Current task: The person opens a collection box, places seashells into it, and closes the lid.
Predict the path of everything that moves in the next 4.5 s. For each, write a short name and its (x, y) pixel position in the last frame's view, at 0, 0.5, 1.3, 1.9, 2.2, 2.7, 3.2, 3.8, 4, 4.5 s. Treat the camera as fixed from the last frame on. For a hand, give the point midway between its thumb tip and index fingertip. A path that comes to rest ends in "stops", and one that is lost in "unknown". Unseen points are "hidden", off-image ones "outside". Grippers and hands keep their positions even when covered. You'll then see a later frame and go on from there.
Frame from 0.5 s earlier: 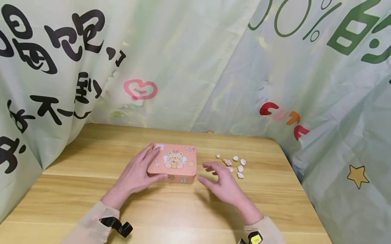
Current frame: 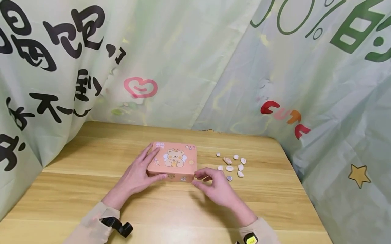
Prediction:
right hand: (196, 180) (185, 186) (175, 186) (174, 183) (174, 183) (174, 183) (173, 182) (173, 177) (174, 176) (178, 174)

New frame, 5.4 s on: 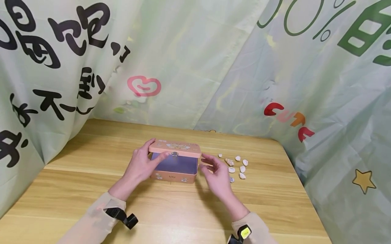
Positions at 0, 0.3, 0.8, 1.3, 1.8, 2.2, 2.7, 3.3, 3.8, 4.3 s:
pink tin box with bear lid: (175, 161) (175, 161) (175, 161) (176, 162) (176, 160) (176, 157) stops
left hand: (164, 145) (163, 144) (162, 143) (162, 141) (162, 141) (164, 139) (166, 137) (168, 135) stops
right hand: (203, 161) (200, 157) (199, 155) (200, 152) (201, 146) (201, 142) (200, 140) stops

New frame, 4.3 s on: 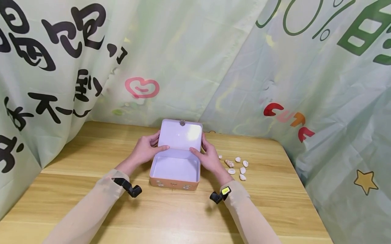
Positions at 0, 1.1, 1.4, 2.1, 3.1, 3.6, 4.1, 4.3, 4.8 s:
left hand: (168, 138) (168, 140) (168, 140) (168, 141) (164, 142) (164, 158) (163, 168) stops
right hand: (200, 140) (198, 142) (198, 142) (198, 143) (210, 144) (219, 154) (228, 160) (231, 161) (234, 167)

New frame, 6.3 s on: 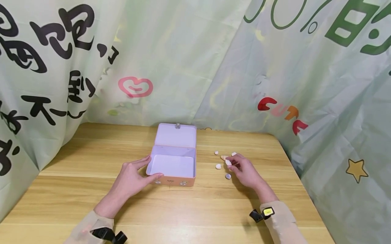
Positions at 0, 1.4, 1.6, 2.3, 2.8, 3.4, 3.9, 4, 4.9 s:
white oval seashell: (228, 163) (213, 154) (207, 153) (189, 153) (180, 154) (174, 172) stops
right hand: (230, 164) (214, 155) (210, 154) (190, 154) (181, 155) (181, 155) (205, 150) (214, 149) (228, 158)

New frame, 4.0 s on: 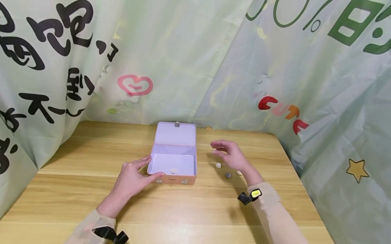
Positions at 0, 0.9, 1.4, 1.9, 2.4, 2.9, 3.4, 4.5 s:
pinkish spiral conch shell: (226, 157) (225, 157) (225, 157) (226, 158) (227, 155) (226, 152) (222, 149) (201, 147)
right hand: (214, 148) (228, 157) (229, 159) (228, 159) (229, 157) (228, 154) (224, 150) (203, 148)

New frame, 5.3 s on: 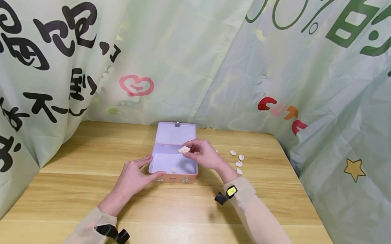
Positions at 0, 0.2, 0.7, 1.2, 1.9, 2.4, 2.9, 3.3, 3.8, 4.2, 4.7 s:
pinkish spiral conch shell: (184, 150) (182, 150) (179, 151) (177, 157) stops
right hand: (185, 152) (183, 152) (180, 154) (180, 153) (203, 145) (216, 146) (220, 153) (222, 161) (221, 167) (221, 167) (219, 161)

